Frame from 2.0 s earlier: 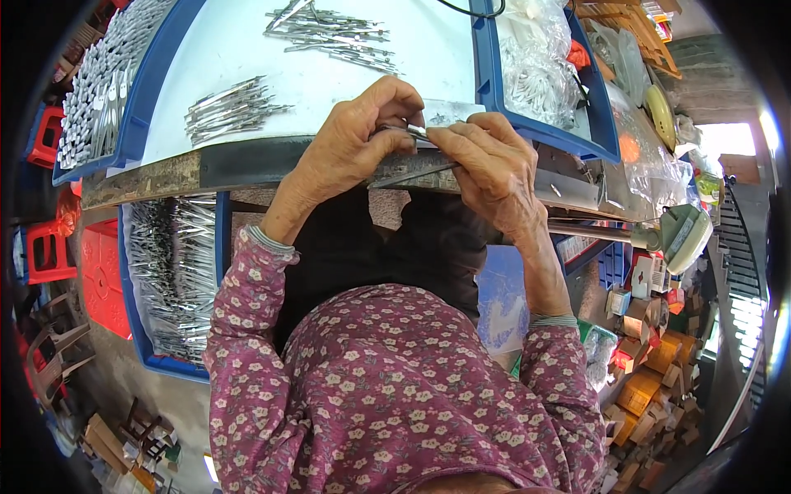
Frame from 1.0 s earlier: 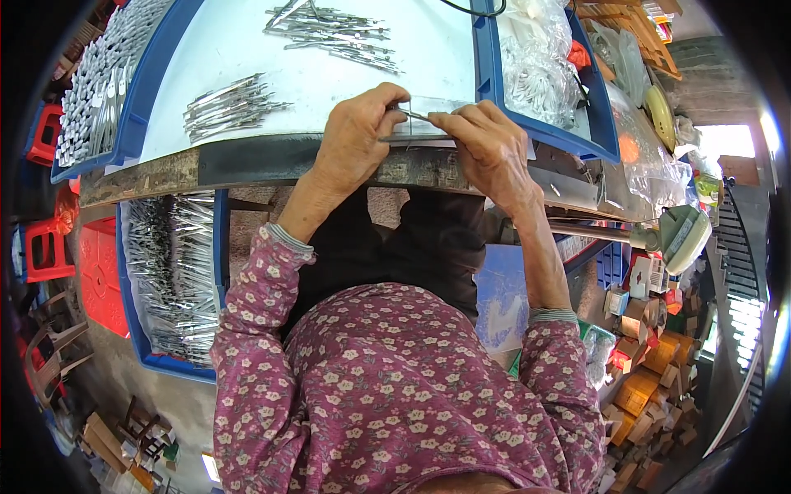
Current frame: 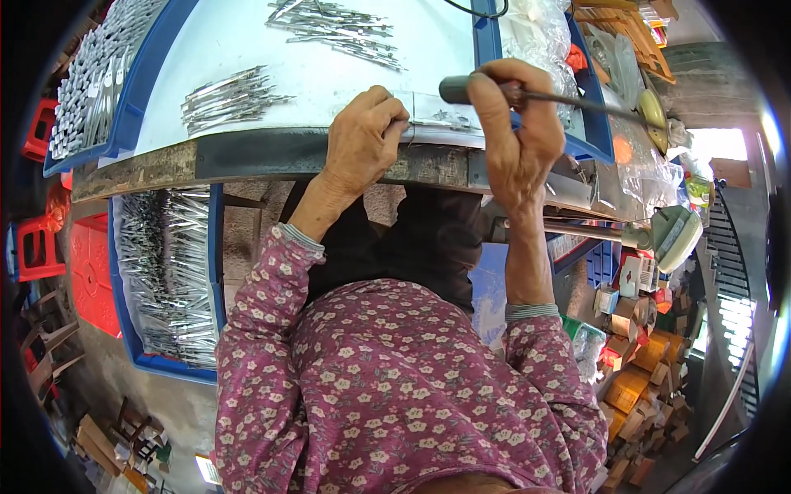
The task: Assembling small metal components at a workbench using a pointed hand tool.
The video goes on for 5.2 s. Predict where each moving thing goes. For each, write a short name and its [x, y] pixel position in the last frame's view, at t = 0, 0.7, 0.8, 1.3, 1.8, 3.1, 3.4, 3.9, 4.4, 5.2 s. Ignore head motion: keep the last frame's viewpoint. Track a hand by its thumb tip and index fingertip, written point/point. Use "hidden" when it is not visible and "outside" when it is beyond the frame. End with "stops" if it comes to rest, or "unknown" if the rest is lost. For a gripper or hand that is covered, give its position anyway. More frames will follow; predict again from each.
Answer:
dark-handled pointed tool: [529, 95] [498, 101] [524, 115] [568, 93] [508, 75] [519, 78] [525, 78] [528, 72] [519, 77] [523, 83]
slender metal component: [418, 123] [417, 120] [420, 122] [431, 125] [362, 102] hidden hidden hidden hidden hidden
left hand: [398, 123]/[399, 118] [398, 123]/[395, 122] [400, 123]/[398, 120] [417, 126]/[421, 118] [337, 111]/[337, 104] [243, 91]/[247, 82] [325, 58]/[331, 52] [338, 60]/[349, 48] [330, 87]/[326, 73] [338, 72]/[333, 73]
right hand: [451, 89]/[472, 77] [463, 111]/[477, 107] [487, 110]/[497, 110] [553, 97]/[553, 91] [516, 89]/[509, 80] [519, 89]/[527, 88] [519, 87]/[529, 90] [530, 86]/[528, 81] [524, 90]/[522, 89] [526, 95]/[531, 92]

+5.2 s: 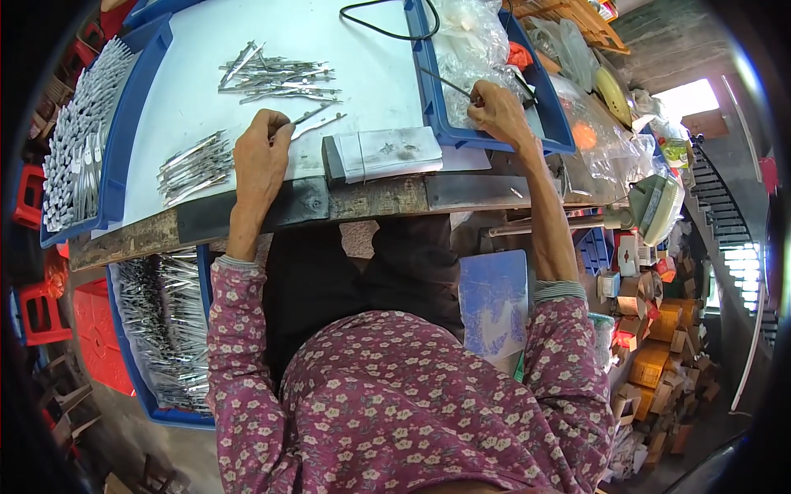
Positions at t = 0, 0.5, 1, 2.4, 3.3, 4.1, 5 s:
dark-handled pointed tool: [470, 95] [475, 111] [423, 199] [411, 165] [402, 115] [443, 100] [522, 113]
slender metal component: [299, 120] [379, 154] [379, 177] [363, 154] [362, 159] [370, 157] [382, 150]
small white plastic piece: hidden [440, 122] [395, 170] hidden hidden hidden hidden
left hand: [289, 125]/[285, 127] [373, 165]/[371, 154] [394, 190]/[402, 156] [356, 165]/[365, 139] [349, 162]/[348, 156] [350, 161]/[348, 159] [370, 155]/[371, 147]
right hand: [474, 106]/[480, 102] [454, 134]/[451, 123] [428, 187]/[412, 171] [418, 162]/[390, 151] [358, 133]/[359, 123] [396, 109]/[403, 106] [482, 108]/[489, 111]

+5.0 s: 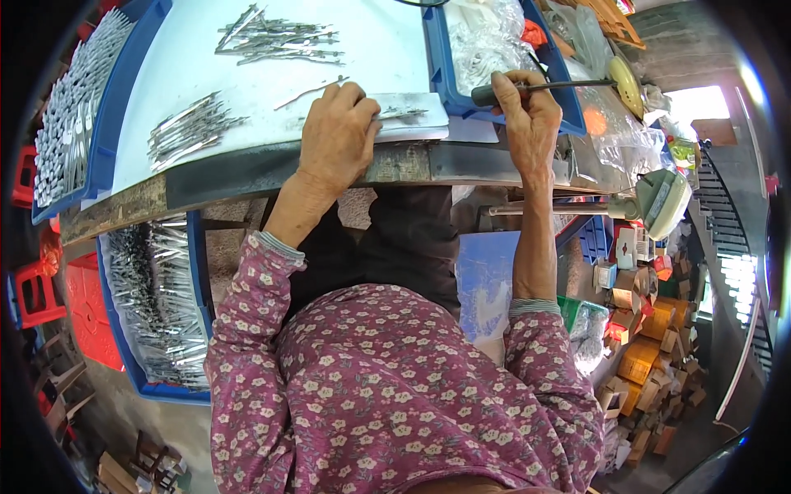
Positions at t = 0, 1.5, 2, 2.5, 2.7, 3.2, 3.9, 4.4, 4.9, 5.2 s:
dark-handled pointed tool: [534, 88] [485, 55] [498, 66] [510, 79] [489, 83] [481, 86] [446, 80] [427, 88] [405, 89] [383, 130]
slender metal component: [310, 91] [310, 91] [310, 91] [301, 90] [296, 86] [357, 107] [377, 147] [383, 154] [351, 127] [341, 123]
small white plastic piece: hidden hidden hidden [454, 82] [434, 89] [414, 96] [395, 110] [394, 110] [375, 101] [363, 114]
left hand: [370, 121]/[372, 112] [178, 145]/[176, 139] [243, 113]/[244, 103] [274, 105]/[276, 99] [279, 92]/[280, 88] [331, 95]/[332, 93] [377, 142]/[375, 134] [385, 151]/[384, 142] [339, 116]/[342, 118] [334, 115]/[340, 116]
right hand: [491, 78]/[498, 83] [476, 75]/[490, 79] [496, 79]/[502, 77] [473, 93]/[476, 92] [451, 98]/[454, 96] [435, 103]/[436, 98] [415, 111]/[407, 105] [394, 118]/[386, 113] [381, 121]/[382, 104] [378, 140]/[370, 114]

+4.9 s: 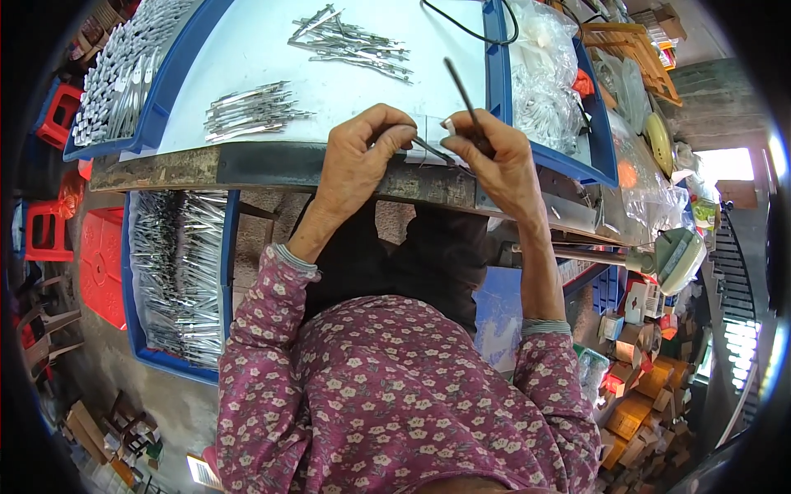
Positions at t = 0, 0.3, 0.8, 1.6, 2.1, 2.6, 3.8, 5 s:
dark-handled pointed tool: [475, 120] [449, 153] [445, 175] [490, 110] [501, 104] [554, 117] [515, 160] [517, 160]
slender metal component: [421, 143] [413, 138] [419, 143] [428, 139] [427, 140] [437, 141] [228, 107] hidden
small white plastic piece: [446, 125] [433, 134] hidden hidden hidden hidden hidden hidden
left hand: [412, 131]/[413, 133] [408, 129]/[412, 131] [409, 131]/[413, 133] [411, 138]/[411, 134] [414, 140]/[413, 134] [416, 139]/[416, 137] [229, 108]/[228, 104] [279, 122]/[273, 75]
right hand: [448, 144]/[451, 129] [441, 161]/[441, 136] [454, 168]/[444, 154] [451, 115]/[446, 100] [458, 109]/[470, 100] [494, 107]/[504, 107] [489, 154]/[488, 150] [492, 156]/[490, 150]

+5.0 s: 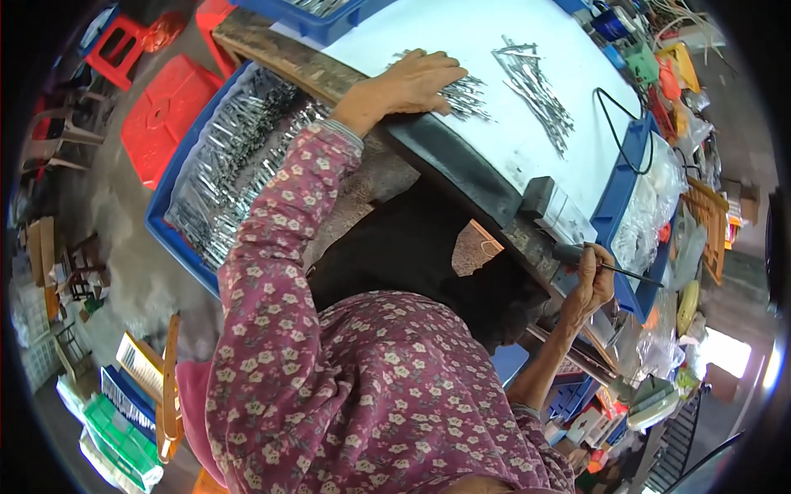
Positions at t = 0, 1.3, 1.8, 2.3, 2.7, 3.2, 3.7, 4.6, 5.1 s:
dark-handled pointed tool: [602, 264] [536, 265] [493, 265] [461, 263] [453, 262] [446, 263] [444, 266] [439, 262] [442, 258]
bunch of slender metal components: [442, 89] [444, 79] [445, 77] [443, 82] [438, 80] [447, 88] [448, 88] [410, 28] [393, 37]
left hand: [444, 109]/[464, 68] [433, 94]/[449, 62] [439, 91]/[437, 70] [438, 94]/[437, 72] [438, 94]/[436, 73] [440, 98]/[445, 78] [440, 95]/[453, 76] [425, 48]/[404, 15] [412, 50]/[393, 21]
right hand: [589, 250]/[587, 245] [511, 262]/[516, 255] [469, 270]/[475, 262] [442, 273]/[446, 263] [435, 270]/[438, 263] [429, 268]/[432, 260] stops

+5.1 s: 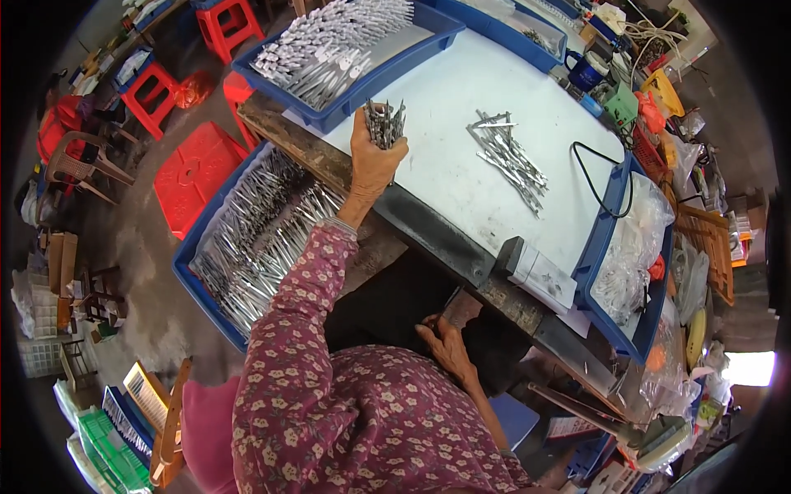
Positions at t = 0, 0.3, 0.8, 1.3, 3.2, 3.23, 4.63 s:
bunch of slender metal components: [384, 128] [375, 125] [393, 107] [410, 139] [278, 228] stops
left hand: [402, 137]/[385, 114] [397, 134]/[377, 107] [417, 117]/[394, 88] [430, 151]/[420, 132] [296, 213]/[284, 213] [297, 212]/[286, 213] [295, 219]/[290, 220]

